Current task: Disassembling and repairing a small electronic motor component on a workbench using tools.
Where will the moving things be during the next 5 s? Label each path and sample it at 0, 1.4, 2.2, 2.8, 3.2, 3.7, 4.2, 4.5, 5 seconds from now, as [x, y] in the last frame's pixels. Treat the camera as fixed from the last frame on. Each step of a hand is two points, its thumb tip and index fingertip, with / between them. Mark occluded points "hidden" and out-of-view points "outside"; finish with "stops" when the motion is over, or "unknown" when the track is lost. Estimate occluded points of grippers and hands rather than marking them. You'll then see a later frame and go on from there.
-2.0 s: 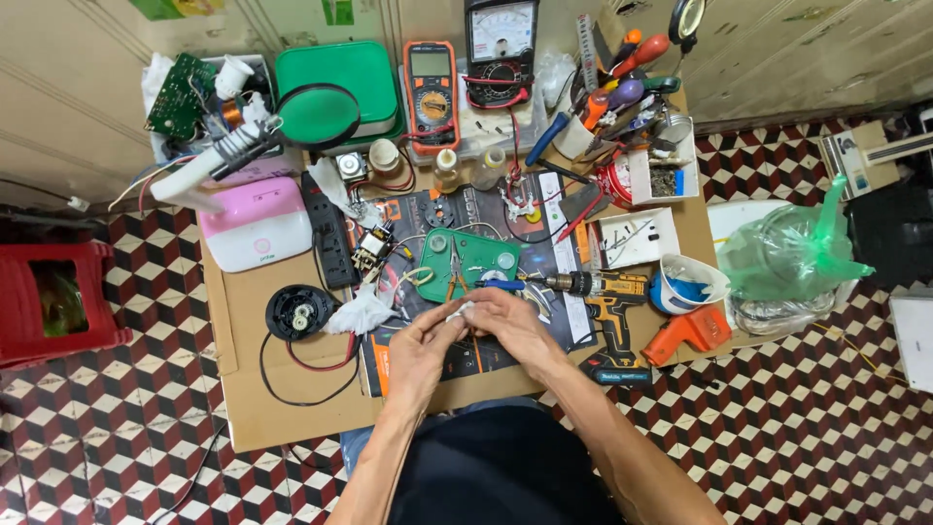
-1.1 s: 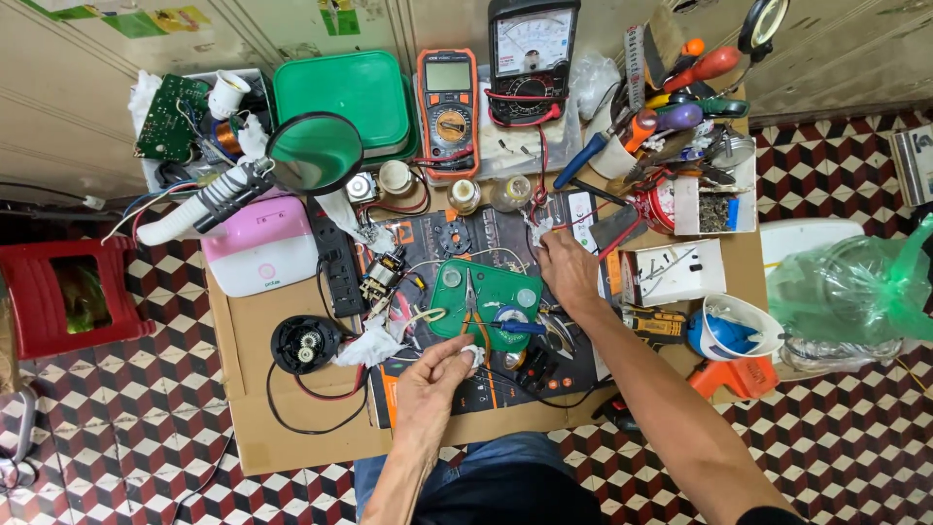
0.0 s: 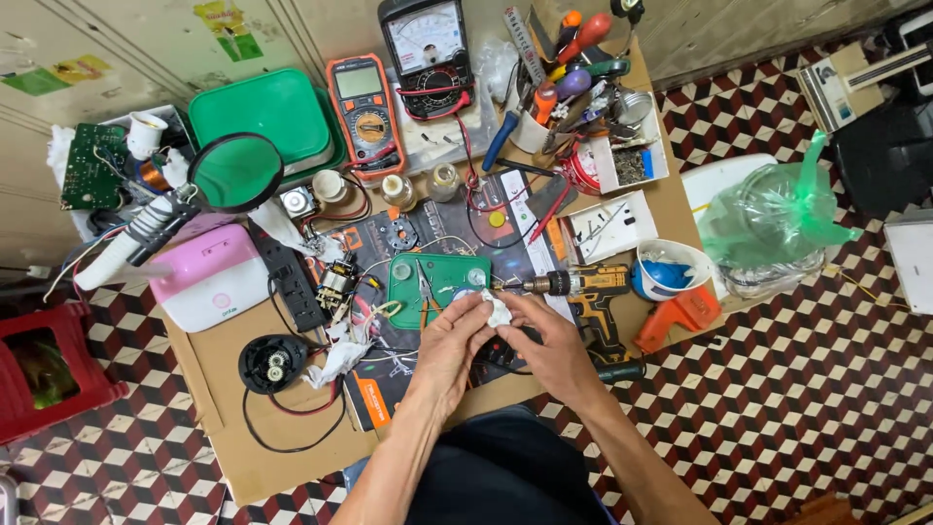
left hand: [483, 306]/[486, 296] [379, 359]/[407, 361] [302, 438]/[333, 417] [297, 434]/[329, 417] [295, 434]/[328, 416] [290, 436]/[323, 419] [290, 440]/[323, 422] [305, 424]/[320, 411] [250, 407]/[241, 390]
right hand: [498, 331]/[497, 295] [458, 264]/[457, 257] [434, 261]/[435, 253] [432, 259]/[430, 248] [432, 260]/[433, 251] [430, 259]/[429, 250] [432, 257]/[433, 249] [391, 292]/[389, 277] [279, 380]/[281, 358]

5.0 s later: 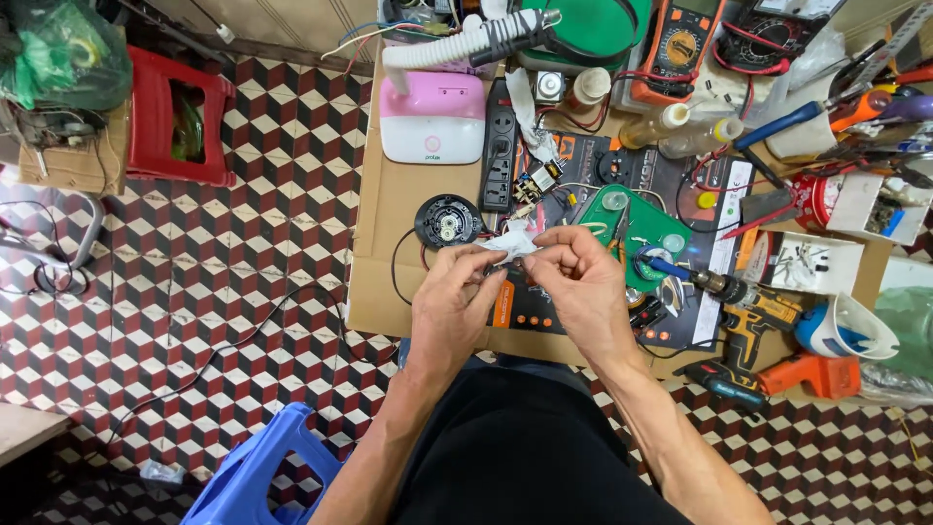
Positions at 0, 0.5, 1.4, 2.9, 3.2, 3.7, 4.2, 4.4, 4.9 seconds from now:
blue-handled screwdriver: [663, 267] [663, 267] [663, 267] [675, 279] [694, 283] [693, 284] [703, 283] [693, 286] [694, 286]
small metal motor part: [516, 261] [462, 250] [508, 252] [586, 249] [617, 261] [614, 270] stops
left hand: [500, 274]/[497, 254] [450, 266]/[448, 243] [502, 268]/[505, 248] [579, 262]/[576, 243] [609, 278]/[610, 254] [607, 288]/[608, 262] stops
right hand: [529, 262]/[536, 242] [473, 255]/[479, 243] [718, 326]/[711, 319] [677, 290]/[676, 270] [703, 295]/[689, 274] [704, 296]/[696, 273] [717, 294]/[707, 272] [705, 297]/[698, 273] [704, 298]/[701, 274]

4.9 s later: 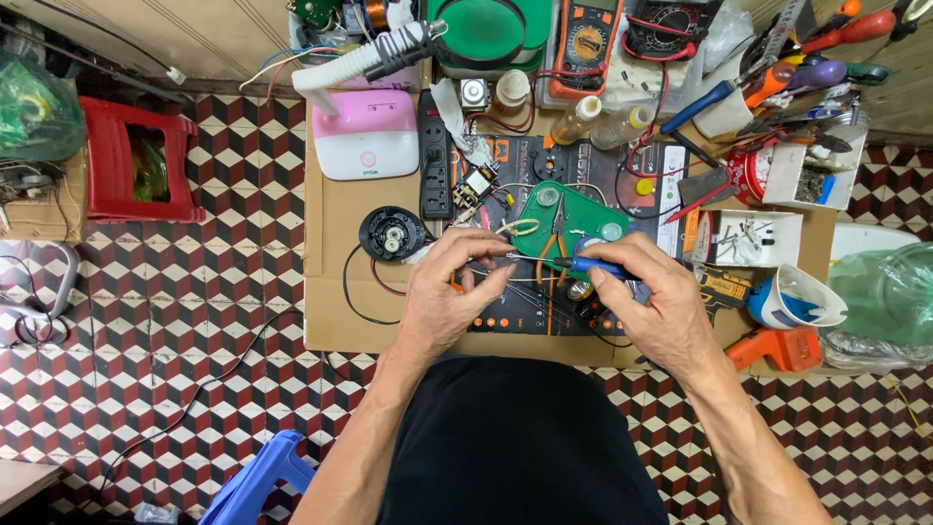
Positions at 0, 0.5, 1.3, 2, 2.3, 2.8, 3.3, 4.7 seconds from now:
blue-handled screwdriver: [586, 265] [586, 267] [621, 237] [581, 201] [578, 194] [574, 191] [582, 199] [627, 241]
small metal motor part: [513, 257] [513, 257] [514, 251] [557, 241] hidden hidden hidden [543, 222]
left hand: [508, 273]/[504, 248] [508, 270]/[506, 247] [511, 268]/[508, 245] [553, 255]/[553, 237] [557, 251]/[555, 234] [560, 257]/[558, 239] [560, 258]/[562, 244] [539, 234]/[536, 214]
right hand: [595, 277]/[592, 254] [595, 283]/[588, 252] [620, 253]/[623, 224] [573, 206]/[582, 196] [573, 199]/[583, 187] [567, 194]/[578, 186] [569, 195]/[579, 194] [650, 234]/[634, 243]

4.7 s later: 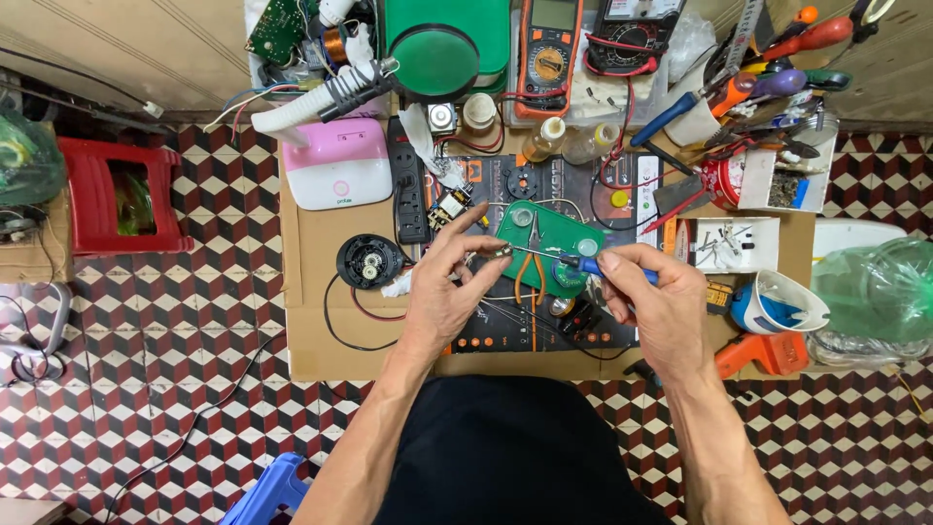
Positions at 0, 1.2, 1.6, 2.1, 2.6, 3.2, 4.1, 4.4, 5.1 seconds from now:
blue-handled screwdriver: [589, 265] [575, 274] [574, 273] [577, 276] [537, 243] [506, 193] [500, 195] [496, 189] [510, 186]
small metal motor part: [506, 251] [501, 257] [502, 257] [503, 256] [438, 236] [424, 245] stops
left hand: [503, 263]/[499, 243] [498, 273]/[494, 248] [501, 270]/[499, 249] [503, 272]/[501, 250] [429, 248]/[426, 234] [423, 259]/[419, 247] [418, 258]/[414, 243] stops
right hand: [611, 257]/[598, 266] [590, 256]/[590, 293] [590, 259]/[588, 288] [594, 262]/[590, 288] [551, 249]/[536, 253] [504, 199]/[510, 188] [505, 204]/[510, 189] [500, 195]/[506, 182] [498, 182]/[505, 185]

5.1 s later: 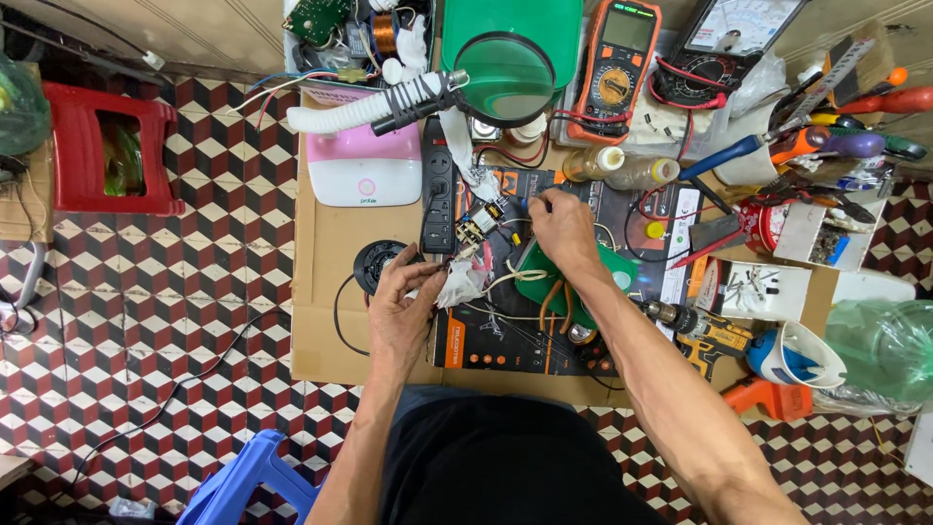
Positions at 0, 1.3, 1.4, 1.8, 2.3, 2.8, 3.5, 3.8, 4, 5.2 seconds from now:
blue-handled screwdriver: [545, 204] [545, 211] [534, 209] [526, 208] [526, 215] [690, 296] [741, 278] [730, 262] [726, 258] hidden
small metal motor part: [445, 267] [443, 267] [443, 269] [441, 269] [443, 266] [470, 268] [486, 285] [511, 291] [516, 294] [589, 341]
left hand: [441, 282]/[436, 265] [439, 281]/[434, 266] [440, 282]/[434, 266] [438, 281]/[432, 264] [440, 278]/[435, 264] [466, 281]/[463, 265] [479, 299]/[476, 283] [505, 304]/[501, 285] [509, 308]/[506, 290] [579, 357]/[585, 336]
right hand: [533, 199]/[538, 201] [536, 214]/[541, 207] [532, 212]/[534, 199] [528, 213]/[530, 197] [528, 221]/[531, 206] [695, 300]/[686, 292] [735, 286]/[746, 273] [731, 273]/[737, 257] [729, 271]/[736, 253] [599, 334]/[577, 331]

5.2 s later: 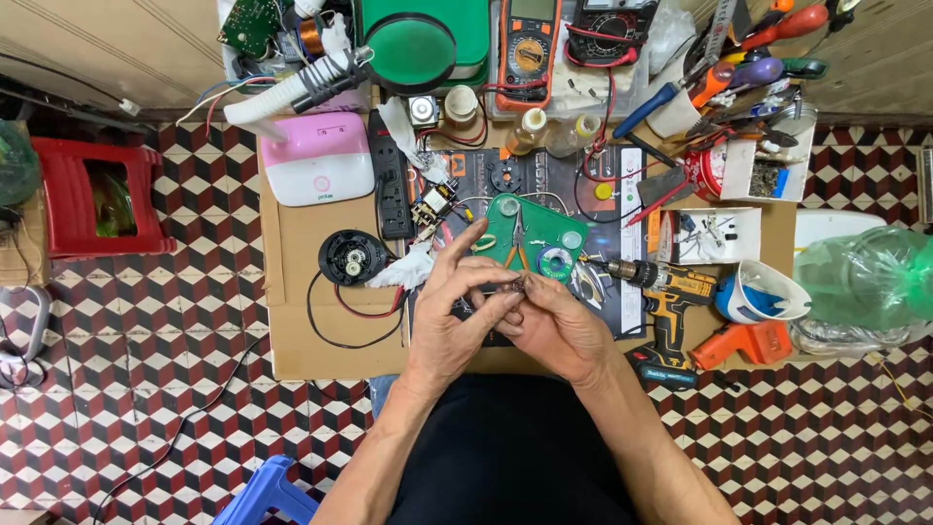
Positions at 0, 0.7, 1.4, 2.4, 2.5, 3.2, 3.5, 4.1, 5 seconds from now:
small electric motor with wires: [433, 204] [433, 204] [439, 192] [437, 211] [441, 218] [455, 242] [452, 245] [456, 250] [460, 266]
small metal motor part: [520, 284] [528, 270] [573, 257] [528, 206] [509, 206] [483, 235] [482, 238] hidden hidden
left hand: [511, 299]/[509, 275] [484, 276]/[457, 234] [447, 217]/[421, 187] [454, 227]/[423, 188] [455, 235]/[424, 194] [460, 268]/[433, 222] [458, 269]/[434, 224] [460, 271]/[437, 224] [471, 287]/[436, 253]
right hand: [533, 279]/[513, 280] [544, 271]/[534, 276] [587, 259]/[578, 263] [534, 210]/[533, 206] [515, 210]/[518, 204] [490, 243]/[494, 227] [489, 248]/[492, 230] [498, 252]/[498, 228] [501, 236]/[492, 232]

